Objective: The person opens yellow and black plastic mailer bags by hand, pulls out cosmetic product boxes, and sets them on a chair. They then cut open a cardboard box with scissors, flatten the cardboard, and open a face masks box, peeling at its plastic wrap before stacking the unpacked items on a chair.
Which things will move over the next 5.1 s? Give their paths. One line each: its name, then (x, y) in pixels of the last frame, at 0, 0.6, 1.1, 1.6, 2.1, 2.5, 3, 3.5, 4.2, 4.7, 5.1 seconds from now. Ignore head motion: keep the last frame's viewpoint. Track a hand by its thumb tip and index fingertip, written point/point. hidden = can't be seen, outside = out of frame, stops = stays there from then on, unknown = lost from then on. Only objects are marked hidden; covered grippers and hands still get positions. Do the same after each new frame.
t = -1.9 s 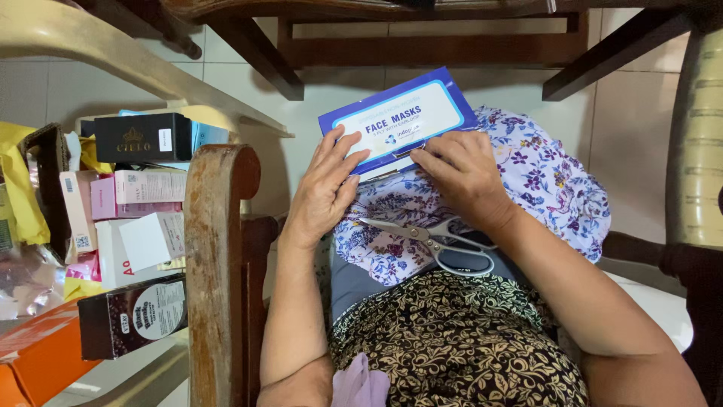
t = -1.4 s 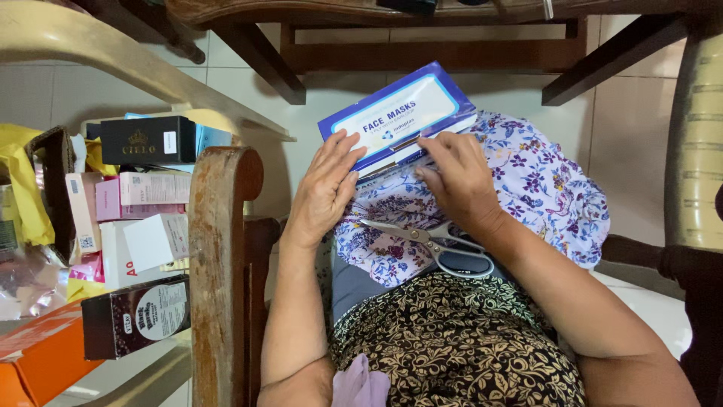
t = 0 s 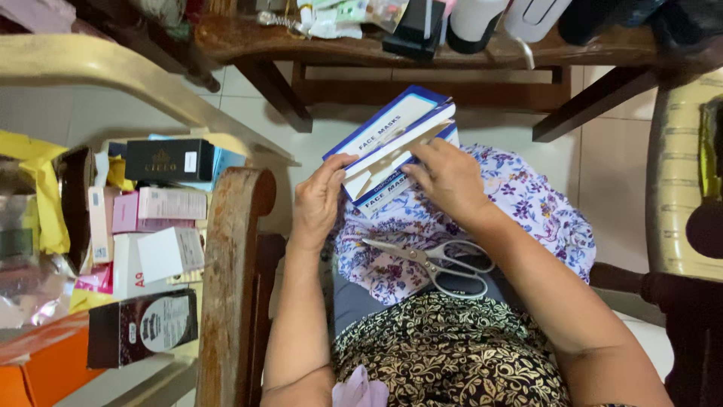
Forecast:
blue and white face masks box: (391, 147) (392, 139) (389, 147) (383, 154) (377, 156) (377, 156) (386, 153) (380, 155) (380, 155) (379, 161) (377, 161)
left hand: (343, 171)/(349, 158) (359, 194)/(362, 181) (401, 196)/(396, 181) (397, 202)/(387, 200) (397, 201)/(387, 200) (388, 191)/(381, 190) (392, 186)/(390, 180) (389, 190)/(382, 181) (384, 192)/(379, 183) (381, 201)/(378, 192) (381, 204)/(379, 197)
right hand: (406, 170)/(408, 148) (416, 178)/(415, 171) (407, 192)/(409, 182) (443, 157)/(438, 144) (438, 161)/(434, 152) (442, 185)/(428, 175) (426, 176)/(427, 168) (403, 181)/(399, 174) (396, 177)/(396, 173) (387, 142)/(381, 122) (387, 141)/(382, 122)

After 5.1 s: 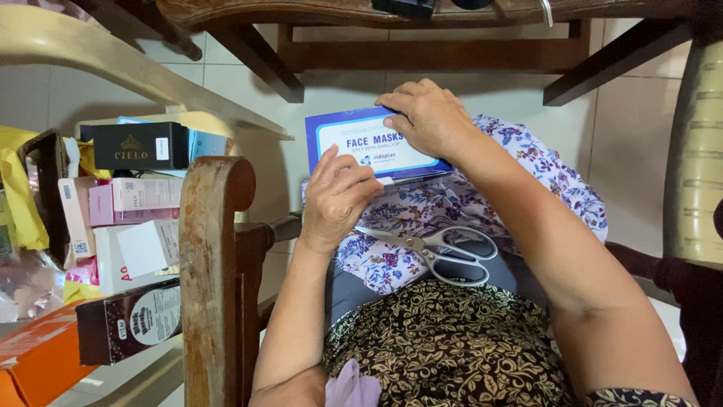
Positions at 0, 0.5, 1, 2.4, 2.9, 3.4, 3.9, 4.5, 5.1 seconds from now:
blue and white face masks box: (376, 146) (378, 148) (388, 142) (398, 150) (398, 154) (403, 154) (406, 156) (368, 63) (121, 66)
left hand: (380, 193)/(378, 186) (379, 188)/(375, 173) (383, 197)/(375, 191) (383, 195)/(380, 190) (380, 193)/(371, 185) (381, 191)/(379, 185) (384, 197)/(367, 187) (314, 94)/(317, 70) (26, 69)/(95, 41)
right hand: (387, 123)/(381, 102) (393, 135)/(383, 111) (405, 187)/(400, 170) (388, 169)/(393, 169) (388, 179)/(393, 173) (392, 177)/(398, 172) (415, 165)/(415, 111) (401, 99)/(385, 8) (114, 98)/outside

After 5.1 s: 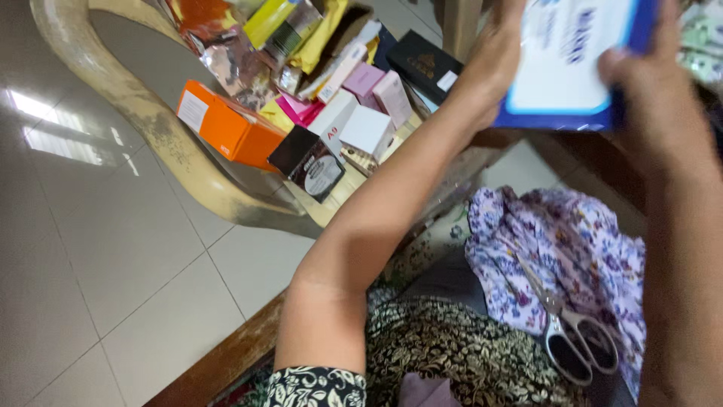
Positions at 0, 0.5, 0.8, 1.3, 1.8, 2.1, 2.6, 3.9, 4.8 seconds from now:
blue and white face masks box: (576, 45) (382, 51) (440, 106) (466, 112) (463, 91) (455, 92) (457, 96) (513, 52) (525, 60)
orange cardboard box: (229, 127) (229, 127) (229, 127) (229, 127) (229, 127) (241, 137) (246, 124) stops
left hand: outside/(533, 13) outside/(354, 0) (421, 70)/(424, 56) (418, 73)/(414, 56) (256, 88)/(211, 68) (252, 119)/(207, 97) (259, 109)/(222, 97) (348, 112)/(361, 97) (397, 110)/(394, 85)
right hand: (605, 65)/outside (515, 57)/(535, 5) (485, 77)/(493, 42) (501, 94)/(512, 54) (501, 79)/(508, 41) (495, 82)/(499, 45) (497, 88)/(500, 53) (556, 56)/(556, 30) (567, 66)/(568, 39)

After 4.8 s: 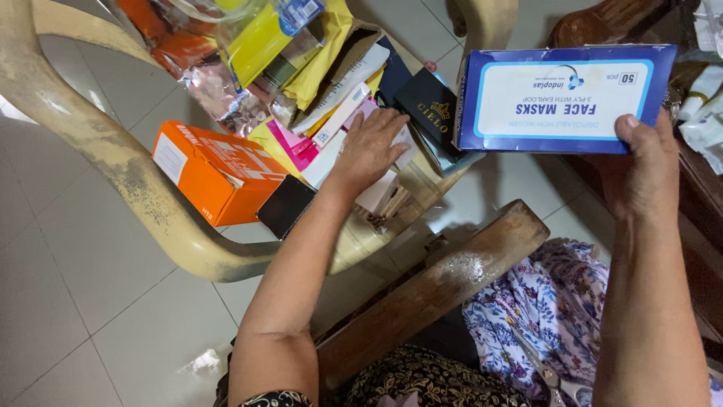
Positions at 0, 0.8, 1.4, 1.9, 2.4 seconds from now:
blue and white face masks box: (563, 99) (539, 99) (380, 131) (353, 142) (349, 142)
yellow and blue plastic package: (271, 36) (276, 31) (276, 41) (283, 40) (291, 29)
left hand: (402, 143)/(401, 112) (301, 84)/(271, 20) (275, 86)/(258, 39) (289, 101)/(269, 40) (298, 93)/(258, 19)
right hand: (622, 127)/(624, 87) (599, 116)/(597, 83) (423, 115)/(438, 92) (396, 142)/(408, 96) (483, 108)/(483, 77)

